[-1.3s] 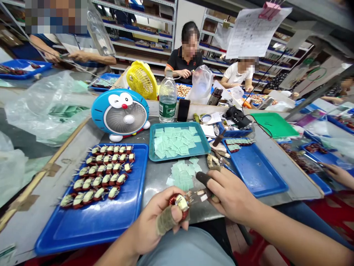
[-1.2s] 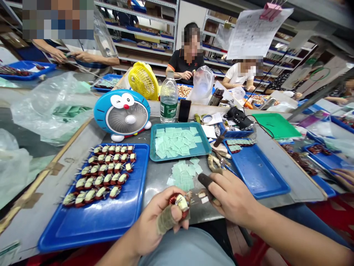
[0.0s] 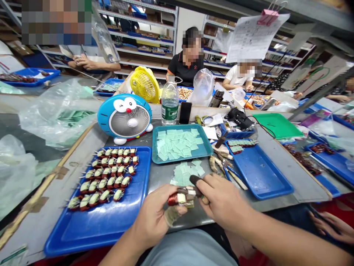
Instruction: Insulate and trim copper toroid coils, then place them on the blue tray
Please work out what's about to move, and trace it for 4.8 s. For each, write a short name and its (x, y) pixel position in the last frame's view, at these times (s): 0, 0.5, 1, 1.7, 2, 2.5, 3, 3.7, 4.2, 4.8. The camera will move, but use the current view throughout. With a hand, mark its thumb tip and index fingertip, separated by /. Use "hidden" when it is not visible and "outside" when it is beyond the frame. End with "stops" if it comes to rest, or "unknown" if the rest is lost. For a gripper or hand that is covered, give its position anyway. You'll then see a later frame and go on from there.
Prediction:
copper toroid coil: (177, 199) (158, 185) (161, 179) (179, 185) (193, 183) (199, 183) (203, 186) (203, 189) (201, 190) (204, 197)
flat-nose pliers with taped handles: (197, 194) (215, 189) (202, 167) (207, 167) (217, 176) (232, 174) (234, 181) (233, 182) (231, 185) (233, 188)
pale green insulating plate: hidden hidden hidden hidden (200, 180) (216, 181) (217, 184) (217, 187) (214, 188) (213, 190)
left hand: (184, 206)/(185, 199) (164, 189)/(161, 179) (166, 182)/(164, 173) (180, 190)/(177, 177) (200, 192)/(191, 177) (204, 190)/(198, 179) (209, 193)/(206, 182) (209, 197)/(208, 184) (207, 198)/(205, 186) (199, 202)/(213, 186)
right hand: (201, 194)/(197, 191) (207, 192)/(207, 191) (202, 174)/(202, 171) (203, 172)/(204, 171) (203, 181)/(199, 180) (224, 186)/(214, 175) (222, 190)/(214, 176) (219, 192)/(211, 180) (215, 195)/(209, 184) (218, 194)/(209, 181)

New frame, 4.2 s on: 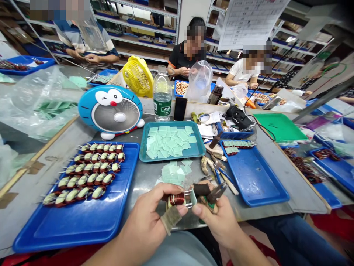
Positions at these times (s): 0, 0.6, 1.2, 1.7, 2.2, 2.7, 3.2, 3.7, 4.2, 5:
copper toroid coil: (177, 199) (179, 208) (181, 210) (184, 215) (187, 211) (187, 215) (183, 212) (174, 198) (153, 183) (150, 192)
flat-nose pliers with taped handles: (213, 196) (214, 201) (218, 202) (223, 210) (226, 215) (231, 222) (224, 219) (207, 205) (196, 205) (179, 205)
pale green insulating plate: (194, 198) (192, 201) (195, 206) (198, 208) (200, 206) (201, 212) (198, 208) (188, 194) (164, 180) (164, 185)
left hand: (183, 210)/(183, 195) (175, 213)/(190, 197) (181, 228)/(192, 208) (187, 229)/(196, 215) (189, 220)/(199, 203) (196, 231)/(201, 213) (193, 227)/(193, 206) (184, 202)/(179, 192) (156, 186)/(159, 176) (158, 200)/(159, 189)
right hand: (193, 207)/(190, 192) (195, 207)/(190, 188) (195, 217)/(191, 190) (196, 218)/(196, 195) (200, 216)/(200, 195) (202, 220)/(202, 199) (200, 217)/(197, 197) (193, 207)/(191, 182) unknown

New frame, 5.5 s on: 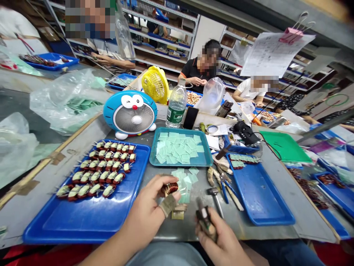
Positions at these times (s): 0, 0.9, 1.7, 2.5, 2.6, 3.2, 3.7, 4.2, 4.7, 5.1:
copper toroid coil: (170, 189) (193, 211) (195, 210) (190, 212) (189, 209) (188, 210) (188, 210) (188, 211) (194, 214) (199, 217)
flat-nose pliers with taped handles: (204, 216) (222, 205) (224, 211) (217, 212) (218, 211) (210, 201) (213, 206) (215, 208) (220, 209) (221, 208)
pale green insulating plate: (182, 191) (205, 208) (206, 209) (201, 210) (201, 208) (199, 206) (200, 208) (201, 208) (207, 210) (210, 211)
left hand: (177, 193)/(178, 183) (200, 231)/(203, 211) (199, 230)/(206, 206) (192, 228)/(200, 199) (192, 227)/(196, 195) (188, 219)/(197, 208) (191, 223)/(197, 205) (190, 222)/(198, 206) (199, 227)/(205, 214) (201, 227)/(210, 216)
right hand: (197, 228)/(196, 220) (206, 219)/(204, 198) (206, 221)/(203, 201) (200, 221)/(197, 200) (200, 219)/(198, 197) (198, 218)/(192, 196) (200, 219)/(195, 201) (201, 219)/(197, 199) (207, 220)/(203, 199) (210, 221)/(206, 200)

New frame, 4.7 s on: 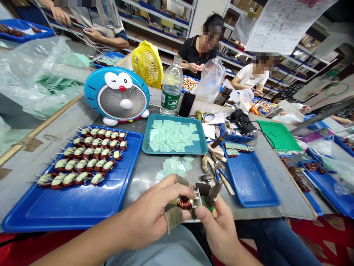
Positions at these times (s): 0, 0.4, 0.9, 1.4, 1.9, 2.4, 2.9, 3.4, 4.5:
copper toroid coil: (185, 202) (190, 205) (189, 210) (194, 211) (196, 211) (197, 210) (201, 213) (189, 201) (184, 205)
flat-nose pliers with taped handles: (212, 197) (213, 196) (214, 197) (220, 200) (220, 201) (220, 200) (226, 203) (218, 202) (213, 202)
pale green insulating plate: (198, 198) (202, 199) (201, 201) (206, 203) (204, 205) (205, 204) (210, 206) (202, 205) (200, 206)
left hand: (190, 215)/(196, 202) (192, 215)/(202, 203) (190, 219)/(200, 212) (195, 220)/(205, 201) (194, 220)/(205, 202) (193, 217)/(205, 203) (205, 224)/(209, 205) (196, 223)/(198, 207) (189, 228)/(203, 215)
right hand: (198, 208)/(195, 187) (202, 208)/(198, 188) (201, 214)/(197, 190) (202, 216)/(201, 192) (202, 218)/(202, 195) (202, 217)/(201, 192) (208, 219)/(204, 194) (199, 219)/(198, 195) (198, 227)/(193, 198)

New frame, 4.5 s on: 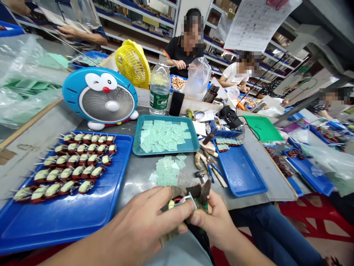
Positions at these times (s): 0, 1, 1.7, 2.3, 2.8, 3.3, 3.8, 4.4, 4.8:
copper toroid coil: (176, 202) (172, 203) (167, 202) (165, 206) (155, 185) (154, 180) (156, 184) (150, 185) (150, 184)
flat-nose pliers with taped handles: (204, 196) (203, 211) (195, 214) (185, 214) (196, 186) (182, 190) (171, 187) (166, 189) (165, 188)
pale green insulating plate: (191, 201) (185, 206) (179, 209) (174, 213) (163, 183) (162, 181) (164, 185) (158, 185) (158, 184)
left hand: (182, 223)/(195, 209) (173, 214)/(176, 189) (173, 202)/(170, 222) (168, 205)/(168, 221) (154, 178)/(161, 191) (151, 178)/(161, 180) (153, 182)/(163, 181) (152, 185)/(159, 188) (152, 181)/(156, 193)
right hand: (190, 221)/(185, 194) (177, 221)/(181, 196) (174, 224)/(172, 204) (169, 229)/(168, 204) (181, 198)/(180, 192) (179, 208)/(181, 188) (169, 207)/(169, 185) (161, 211)/(159, 201) (159, 220)/(157, 207)

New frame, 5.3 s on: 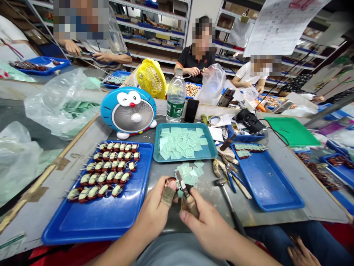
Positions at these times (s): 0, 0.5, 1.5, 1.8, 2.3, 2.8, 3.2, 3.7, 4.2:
copper toroid coil: (171, 185) (171, 186) (173, 190) (171, 193) (170, 192) (170, 188) (171, 186) (169, 185) (169, 183)
left hand: (175, 184)/(179, 186) (176, 184)/(179, 189) (168, 185)/(178, 198) (172, 191)/(179, 198) (163, 183)/(177, 201) (175, 189)/(176, 198) (175, 186)/(179, 191) (174, 185)/(177, 197) (173, 181)/(175, 189)
right hand: (184, 213)/(180, 199) (180, 212)/(177, 197) (183, 217)/(179, 205) (183, 226)/(177, 209) (182, 221)/(178, 209) (182, 219)/(177, 205) (184, 218)/(178, 202) (185, 225)/(178, 213) (184, 211)/(179, 203)

